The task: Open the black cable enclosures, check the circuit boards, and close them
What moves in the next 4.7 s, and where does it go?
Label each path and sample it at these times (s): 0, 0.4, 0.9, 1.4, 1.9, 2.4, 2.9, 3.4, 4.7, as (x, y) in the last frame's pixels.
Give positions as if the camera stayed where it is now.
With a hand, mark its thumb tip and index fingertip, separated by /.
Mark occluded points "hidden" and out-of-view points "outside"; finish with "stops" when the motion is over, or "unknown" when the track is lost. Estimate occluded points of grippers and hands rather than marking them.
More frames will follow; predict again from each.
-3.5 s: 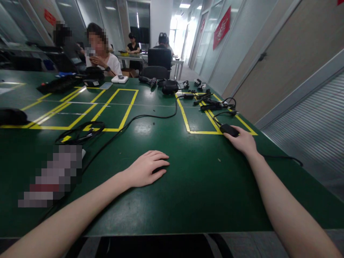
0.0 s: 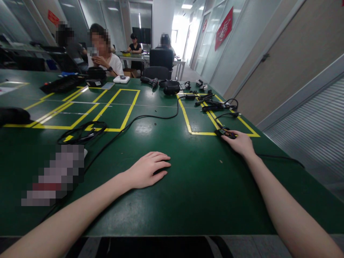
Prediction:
black cable enclosure with circuit board and power cord: (201, 144) (187, 149) (173, 171) (172, 165) (170, 164) (169, 164) (169, 160) (169, 162) (170, 167)
left hand: (166, 172)/(171, 168) (167, 170)/(170, 168) (169, 179)/(172, 161) (167, 167)/(169, 159) (163, 165)/(165, 158) (161, 163)/(167, 159) (159, 161)/(164, 154) (160, 161)/(162, 159) (157, 167)/(160, 168)

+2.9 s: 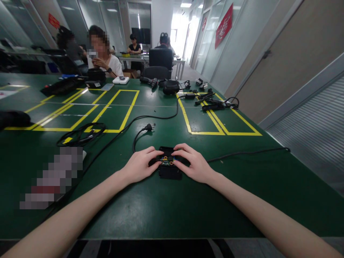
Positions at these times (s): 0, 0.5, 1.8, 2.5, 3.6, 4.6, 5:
black cable enclosure with circuit board and power cord: (168, 161) (168, 163) (170, 168) (169, 162) (168, 161) (170, 164) (170, 164)
left hand: (159, 161)/(164, 155) (159, 162)/(161, 159) (156, 168)/(159, 169) (156, 160)/(158, 161) (162, 169)/(167, 152) (163, 168)/(168, 159) (163, 168)/(167, 160)
right hand: (174, 162)/(170, 157) (178, 163)/(171, 160) (181, 168)/(179, 167) (182, 163)/(177, 162) (176, 157)/(172, 155) (178, 156)/(172, 153) (178, 156)/(172, 147)

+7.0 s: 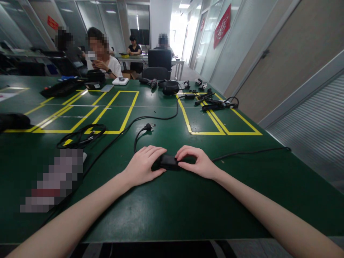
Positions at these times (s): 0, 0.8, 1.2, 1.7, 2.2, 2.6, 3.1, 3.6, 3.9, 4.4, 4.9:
black cable enclosure with circuit board and power cord: (169, 164) (171, 164) (172, 166) (168, 167) (169, 164) (169, 165) (240, 117) (236, 130) (232, 131) (235, 132) (236, 132)
black plastic enclosure lid: (169, 161) (171, 162) (172, 164) (168, 164) (169, 162) (169, 162) (240, 115) (236, 128) (232, 129) (235, 127) (239, 130)
left hand: (164, 167)/(166, 156) (169, 169)/(168, 159) (169, 169)/(169, 160) (168, 166)/(169, 164) (169, 170)/(164, 163) (170, 171)/(168, 162) (167, 171)/(168, 166) (166, 173)/(167, 170) stops
right hand: (178, 163)/(178, 163) (175, 168)/(173, 163) (175, 169)/(172, 163) (178, 168)/(173, 171) (177, 169)/(172, 163) (176, 171)/(163, 164) (235, 120)/(240, 107) (229, 131)/(235, 123) (227, 133)/(232, 126) (236, 128)/(236, 127) (229, 132)/(238, 123)

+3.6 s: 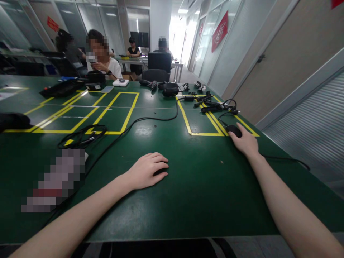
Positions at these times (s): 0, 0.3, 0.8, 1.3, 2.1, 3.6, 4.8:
black cable enclosure with circuit board and power cord: (234, 131) (231, 133) (233, 133) (235, 133) (232, 132) (224, 135) (174, 162)
black plastic enclosure lid: (234, 130) (231, 131) (233, 129) (237, 132) hidden hidden (171, 149)
left hand: (167, 173)/(168, 170) (167, 173)/(168, 170) (167, 173)/(168, 170) (167, 173)/(168, 170) (167, 173)/(169, 170) (167, 173)/(168, 170) (169, 173)/(171, 153)
right hand: (227, 133)/(233, 125) (225, 135)/(230, 127) (234, 130)/(234, 128) (228, 133)/(236, 124) (225, 135)/(232, 132) (219, 136)/(223, 134) (174, 169)/(172, 155)

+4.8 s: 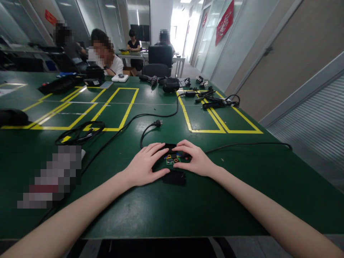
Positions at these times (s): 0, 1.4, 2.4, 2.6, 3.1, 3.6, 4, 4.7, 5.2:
left hand: (168, 170)/(170, 151) (156, 155)/(158, 155) (156, 161)/(160, 159) (156, 160)/(160, 159) (157, 160)/(161, 161) (158, 161)/(161, 163) (157, 161)/(161, 161) (162, 167)/(166, 154) (161, 167)/(167, 155)
right hand: (173, 166)/(171, 152) (182, 156)/(182, 157) (182, 159)/(181, 160) (182, 160)/(181, 161) (179, 166)/(182, 163) (179, 166)/(184, 165) (180, 167)/(183, 164) (179, 154)/(174, 155) (181, 155)/(176, 147)

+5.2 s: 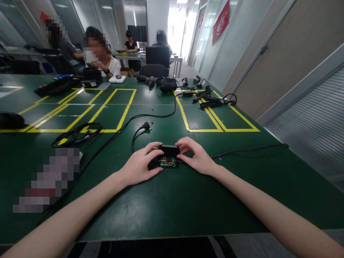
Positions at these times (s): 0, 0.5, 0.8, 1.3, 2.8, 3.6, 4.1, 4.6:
black plastic enclosure lid: (169, 150) (167, 157) (167, 159) (167, 159) (169, 164) (167, 162) (165, 160) (163, 160)
left hand: (159, 167)/(165, 155) (159, 167)/(165, 153) (160, 167)/(166, 156) (160, 168)/(166, 158) (166, 169)/(166, 163) (173, 177)/(170, 157) (168, 168)/(166, 159) (168, 166)/(162, 160)
right hand: (178, 155)/(174, 147) (176, 163)/(173, 160) (177, 166)/(178, 165) (178, 166)/(177, 165) (171, 169)/(168, 162) (175, 169)/(166, 161) (172, 168)/(165, 154) (171, 170)/(162, 157)

